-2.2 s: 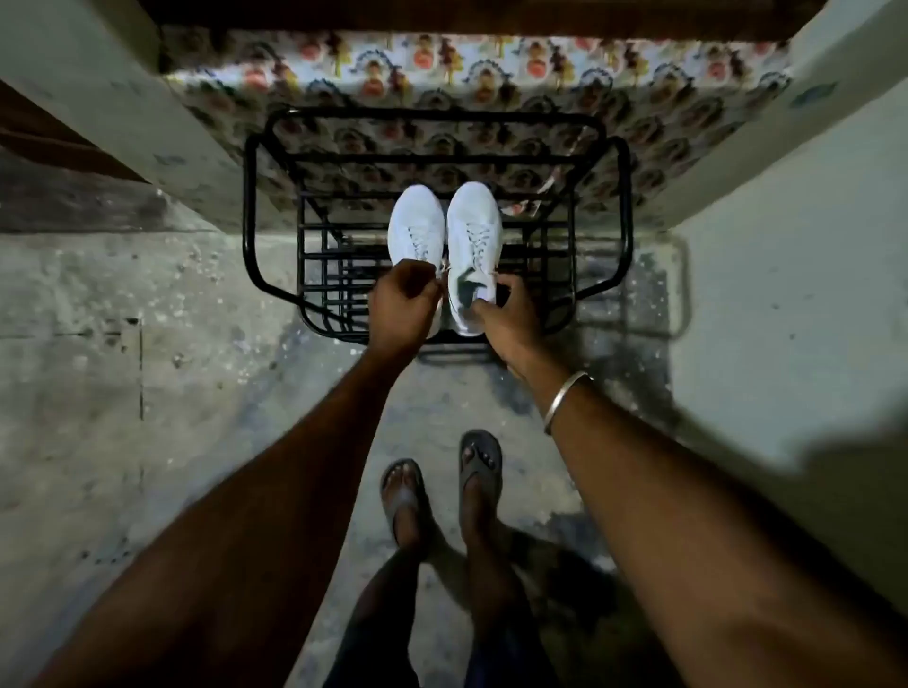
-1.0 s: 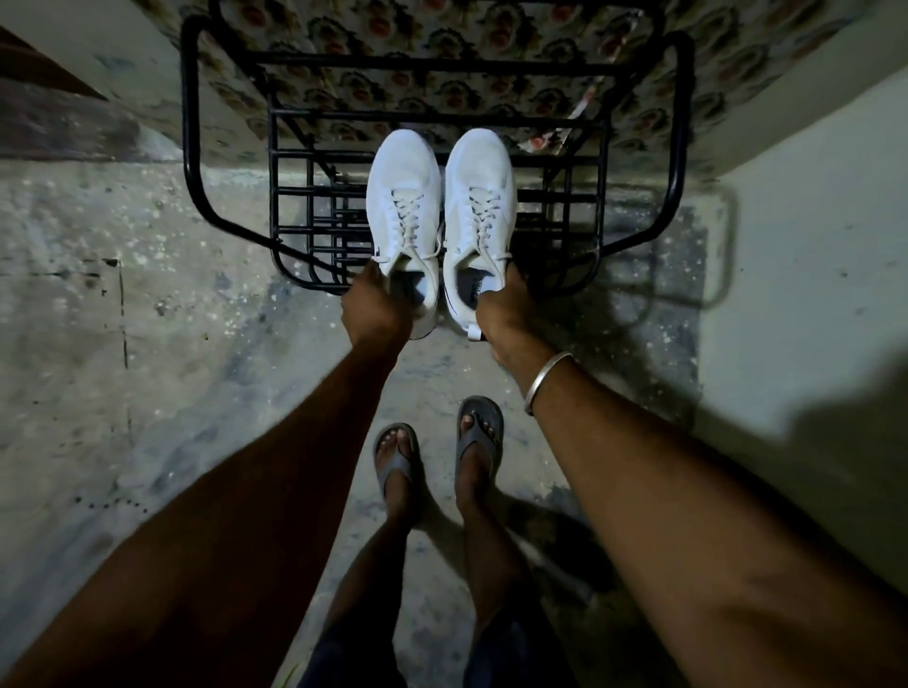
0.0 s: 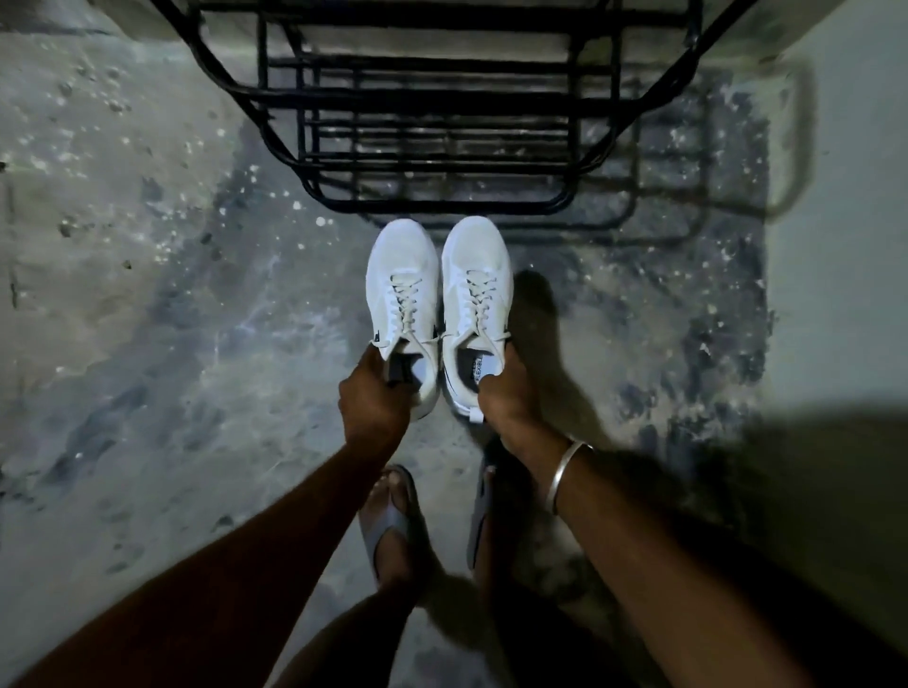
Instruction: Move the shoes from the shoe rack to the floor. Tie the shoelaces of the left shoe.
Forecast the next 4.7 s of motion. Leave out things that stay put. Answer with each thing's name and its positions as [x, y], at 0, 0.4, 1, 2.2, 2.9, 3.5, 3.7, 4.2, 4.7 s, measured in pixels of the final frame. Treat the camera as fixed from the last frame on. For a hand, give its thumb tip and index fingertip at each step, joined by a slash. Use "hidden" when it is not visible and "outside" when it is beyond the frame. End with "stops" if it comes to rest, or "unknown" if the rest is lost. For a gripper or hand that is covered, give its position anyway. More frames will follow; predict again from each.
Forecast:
white sneaker: [403, 312] [403, 303] [402, 319] [398, 329] [395, 341] stops
white sneaker: [477, 312] [446, 312] [445, 339] [458, 388] stops
left hand: [416, 378]/[396, 352] [403, 338]/[394, 340] [393, 329]/[388, 339] [390, 340]/[382, 312] [376, 326]/[367, 338] [408, 277]/[400, 273] [398, 294]/[391, 274] [391, 310]/[389, 295] [380, 283]/[378, 280]
right hand: [489, 375]/[493, 340] [464, 346]/[469, 322] [463, 332]/[485, 311] [407, 344]/[411, 312] [402, 320]/[420, 336] [387, 320]/[377, 329] [398, 314]/[389, 315] [401, 328]/[394, 307] [407, 331]/[402, 316]

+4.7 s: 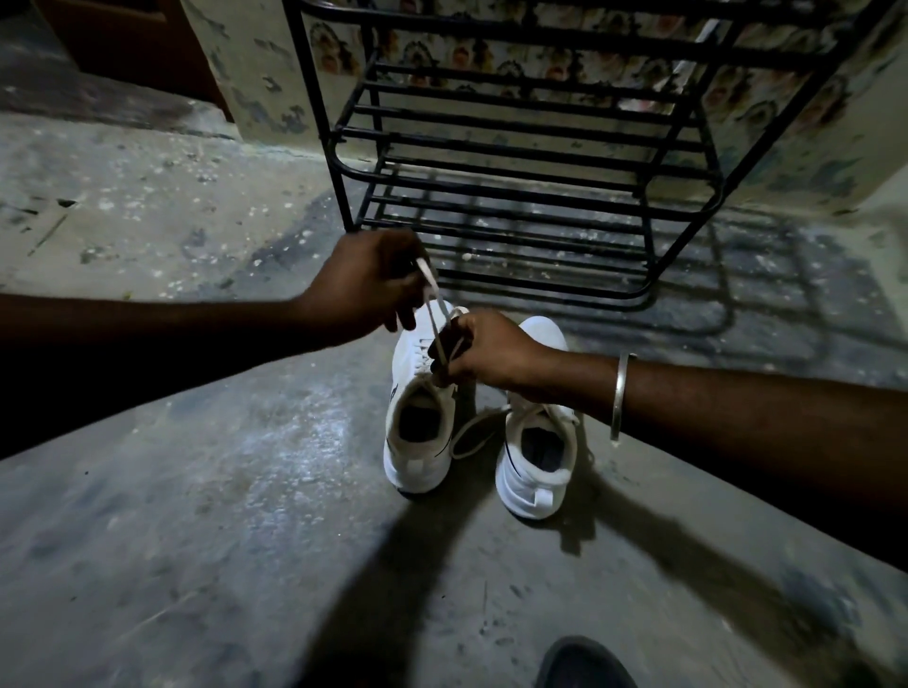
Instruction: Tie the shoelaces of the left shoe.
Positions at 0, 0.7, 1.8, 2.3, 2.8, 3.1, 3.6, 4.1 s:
left hand: [424, 278]/[421, 278] [431, 375]/[442, 363] [398, 366]/[410, 364] [347, 335]/[332, 345] [329, 415]/[325, 409] [377, 418]/[378, 411] [388, 405]/[390, 387] [391, 431]/[390, 432]
right hand: [442, 381]/[438, 361] [429, 344]/[440, 359] [440, 347]/[440, 352] [449, 357]/[446, 365] [475, 382]/[474, 386] [464, 415]/[468, 423] [453, 399]/[462, 416] [441, 369]/[441, 377]

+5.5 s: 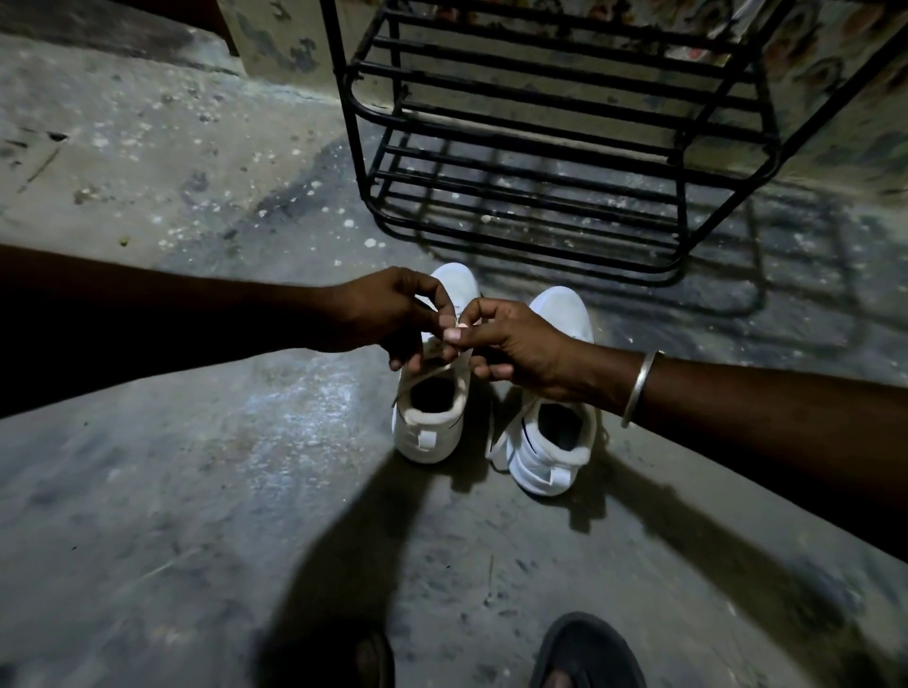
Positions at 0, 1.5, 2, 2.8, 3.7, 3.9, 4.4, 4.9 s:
left hand: [443, 324]/[443, 331] [432, 346]/[433, 320] [440, 358]/[435, 346] [391, 352]/[366, 349] [362, 358]/[354, 364] [355, 360]/[351, 367] [377, 370]/[355, 367] [400, 396]/[402, 378]
right hand: [448, 337]/[466, 330] [446, 355]/[454, 350] [459, 351]/[462, 344] [457, 350]/[469, 345] [486, 366]/[496, 360] [490, 365]/[498, 361] [480, 378]/[492, 365] [464, 402]/[469, 365]

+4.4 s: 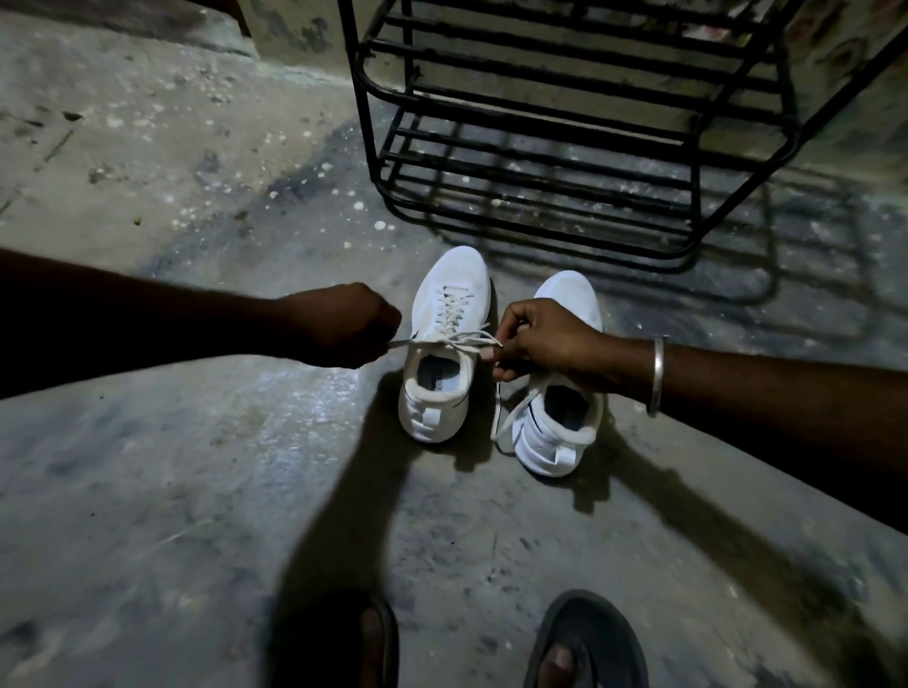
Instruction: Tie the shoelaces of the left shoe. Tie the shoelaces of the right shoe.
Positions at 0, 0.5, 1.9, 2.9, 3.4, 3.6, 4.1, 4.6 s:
white sneaker: [444, 343] [451, 348] [486, 352] stops
left hand: [386, 349]/[364, 345] [408, 375]/[410, 358] [549, 400]/[547, 351] [534, 335]/[513, 342] [582, 301]/[577, 300] [611, 293]/[626, 280] [569, 348]/[589, 319] [575, 298]/[581, 292]
right hand: [488, 359]/[500, 346] [471, 382]/[476, 346] [582, 406]/[591, 358] [586, 373]/[603, 392] [570, 347]/[563, 355] [577, 341]/[558, 333] [575, 365]/[565, 338] [584, 360]/[578, 339]

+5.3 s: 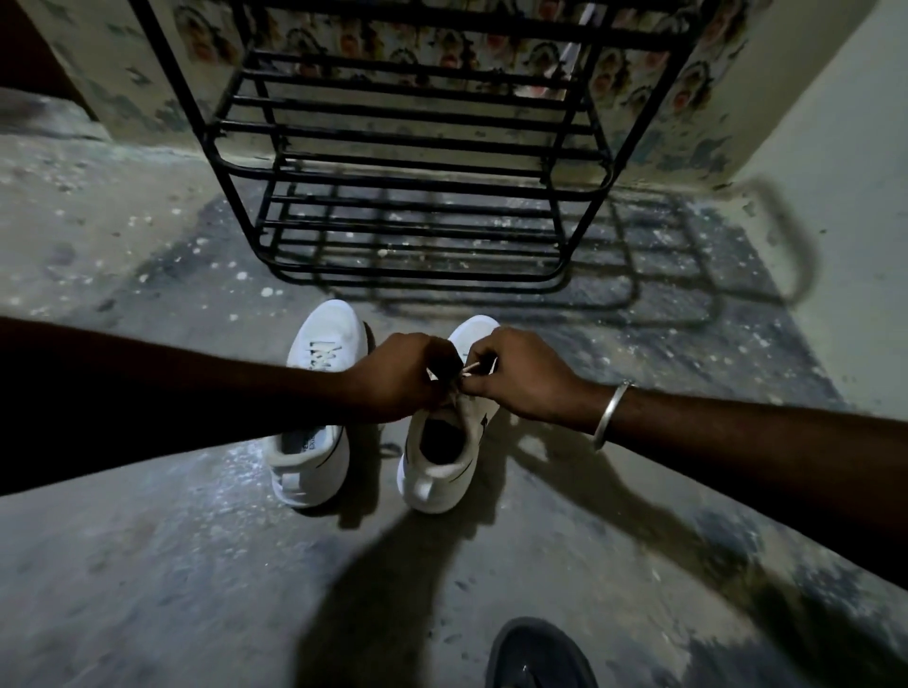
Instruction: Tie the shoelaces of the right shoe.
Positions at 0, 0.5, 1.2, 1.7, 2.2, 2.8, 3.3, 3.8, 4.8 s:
left hand: [441, 387]/[452, 380] [420, 356]/[425, 308] [447, 375]/[452, 375] [445, 399]/[456, 397] [458, 407]/[444, 391] [458, 392]/[448, 398] [443, 388]/[445, 388] [411, 355]/[413, 367] [413, 420]/[415, 401]
right hand: [460, 379]/[473, 383] [454, 385]/[471, 386] [454, 385]/[470, 388] [454, 388]/[472, 388] [449, 389]/[481, 389] [452, 380]/[461, 385] [456, 381]/[469, 391] [462, 381]/[461, 393] [483, 426]/[495, 440]

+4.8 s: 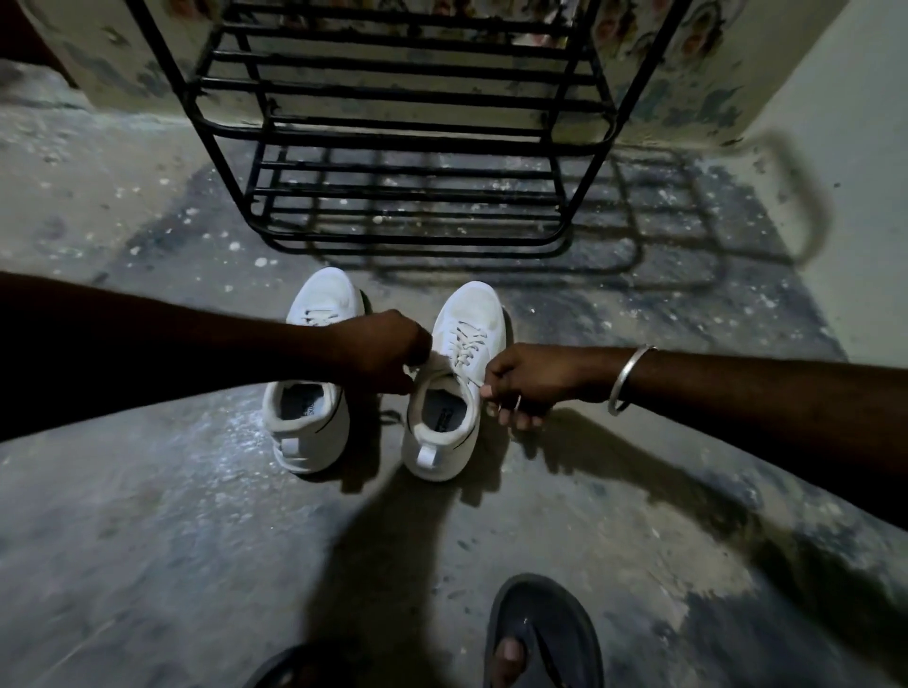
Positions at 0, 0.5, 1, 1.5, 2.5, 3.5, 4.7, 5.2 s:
left hand: [412, 385]/[413, 367] [424, 413]/[418, 408] [412, 397]/[406, 399] [427, 413]/[407, 407] [474, 349]/[472, 353] [471, 349]/[471, 360] [451, 351]/[453, 337] [466, 380]/[472, 363]
right hand: [482, 389]/[495, 403] [503, 383]/[517, 392] [498, 386]/[516, 396] [487, 353]/[498, 366] [484, 357]/[466, 349] [478, 369]/[496, 362] stops

